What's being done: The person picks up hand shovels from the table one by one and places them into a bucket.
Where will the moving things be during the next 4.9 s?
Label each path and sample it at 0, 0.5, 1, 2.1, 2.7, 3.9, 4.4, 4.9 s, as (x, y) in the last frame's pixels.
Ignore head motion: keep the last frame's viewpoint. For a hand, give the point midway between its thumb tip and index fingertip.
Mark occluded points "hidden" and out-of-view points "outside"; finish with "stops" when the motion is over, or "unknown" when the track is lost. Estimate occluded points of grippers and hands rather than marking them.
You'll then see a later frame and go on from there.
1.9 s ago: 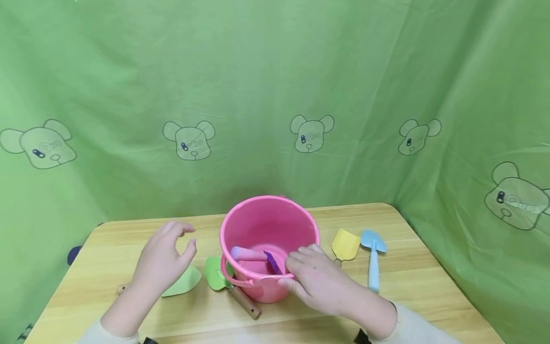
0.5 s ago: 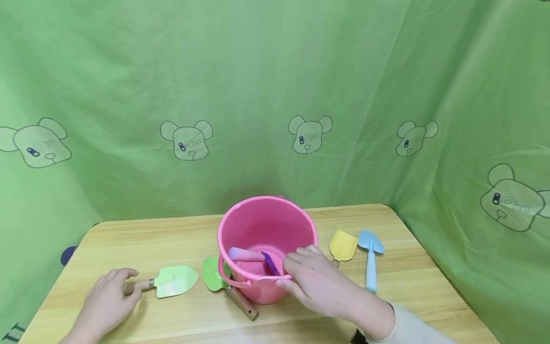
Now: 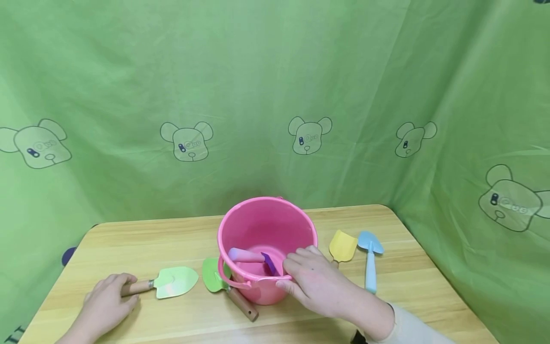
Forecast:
pale green shovel with wooden handle: (158, 283) (159, 283) (159, 284) (159, 287) (160, 287) (173, 269) (179, 264) (179, 256)
left hand: (154, 285) (155, 286) (155, 286) (154, 291) (153, 292) (170, 266) (183, 255) (183, 247)

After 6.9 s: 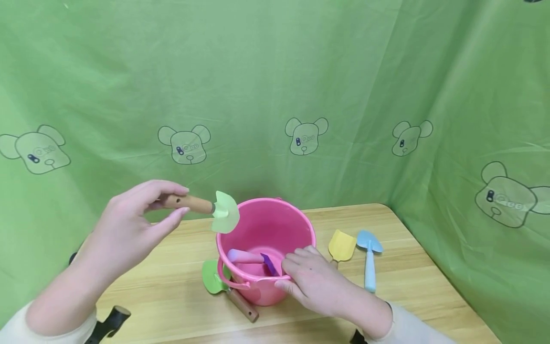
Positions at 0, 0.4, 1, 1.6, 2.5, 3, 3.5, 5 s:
pale green shovel with wooden handle: (208, 206) (222, 213) (243, 227) (258, 237) (265, 244) (267, 247) stops
left hand: (201, 203) (216, 209) (240, 221) (259, 230) (271, 236) (277, 236) (279, 237) (273, 246)

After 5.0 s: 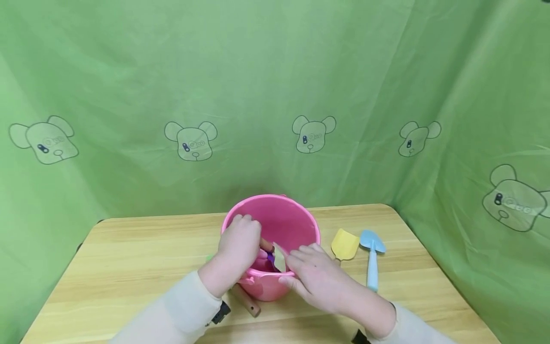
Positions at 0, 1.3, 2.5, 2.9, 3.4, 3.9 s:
bright green shovel with wooden handle: (238, 291) (238, 291) (238, 291) (238, 291) (238, 291) (228, 280)
left hand: (278, 244) (277, 234) (269, 249) (261, 278) (266, 304) (272, 307)

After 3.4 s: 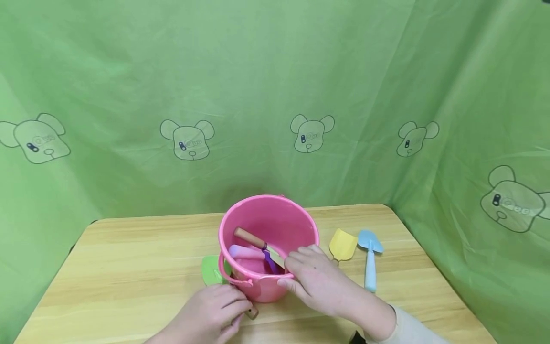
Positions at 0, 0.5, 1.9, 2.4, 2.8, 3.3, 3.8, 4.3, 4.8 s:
bright green shovel with wooden handle: (225, 282) (226, 284) (225, 286) (218, 287) (212, 287) (207, 285) (204, 298) (201, 292) (198, 288)
left hand: (264, 307) (269, 309) (258, 319) (254, 323) (246, 320) (237, 315) (232, 303) (226, 293) (219, 280)

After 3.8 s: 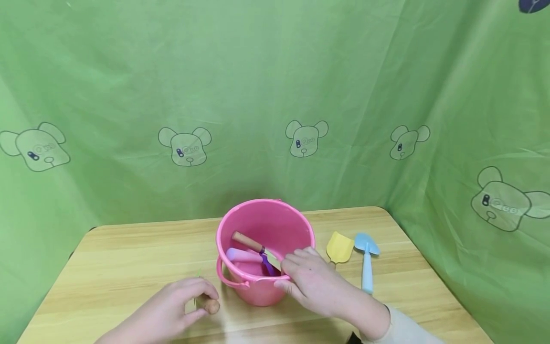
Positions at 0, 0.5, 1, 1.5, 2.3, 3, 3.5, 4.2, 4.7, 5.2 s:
bright green shovel with wooden handle: (202, 301) (199, 295) (195, 290) (195, 288) (191, 266) (184, 233) (194, 213) (234, 219) (251, 236) (258, 247)
left hand: (229, 305) (223, 295) (216, 282) (214, 277) (209, 251) (196, 217) (201, 196) (235, 203) (254, 219) (266, 230)

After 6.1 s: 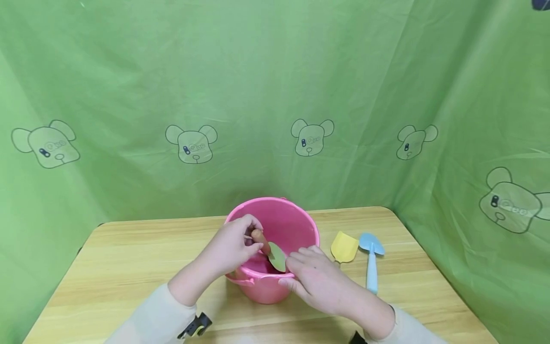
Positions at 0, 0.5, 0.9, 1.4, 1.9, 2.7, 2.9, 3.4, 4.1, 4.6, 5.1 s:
bright green shovel with wooden handle: (269, 251) (271, 253) (270, 251) (270, 247) (268, 242) stops
left hand: (275, 238) (276, 241) (275, 232) (273, 223) (271, 216) (268, 215) (269, 216) (275, 224) (278, 248) (280, 264) (283, 273)

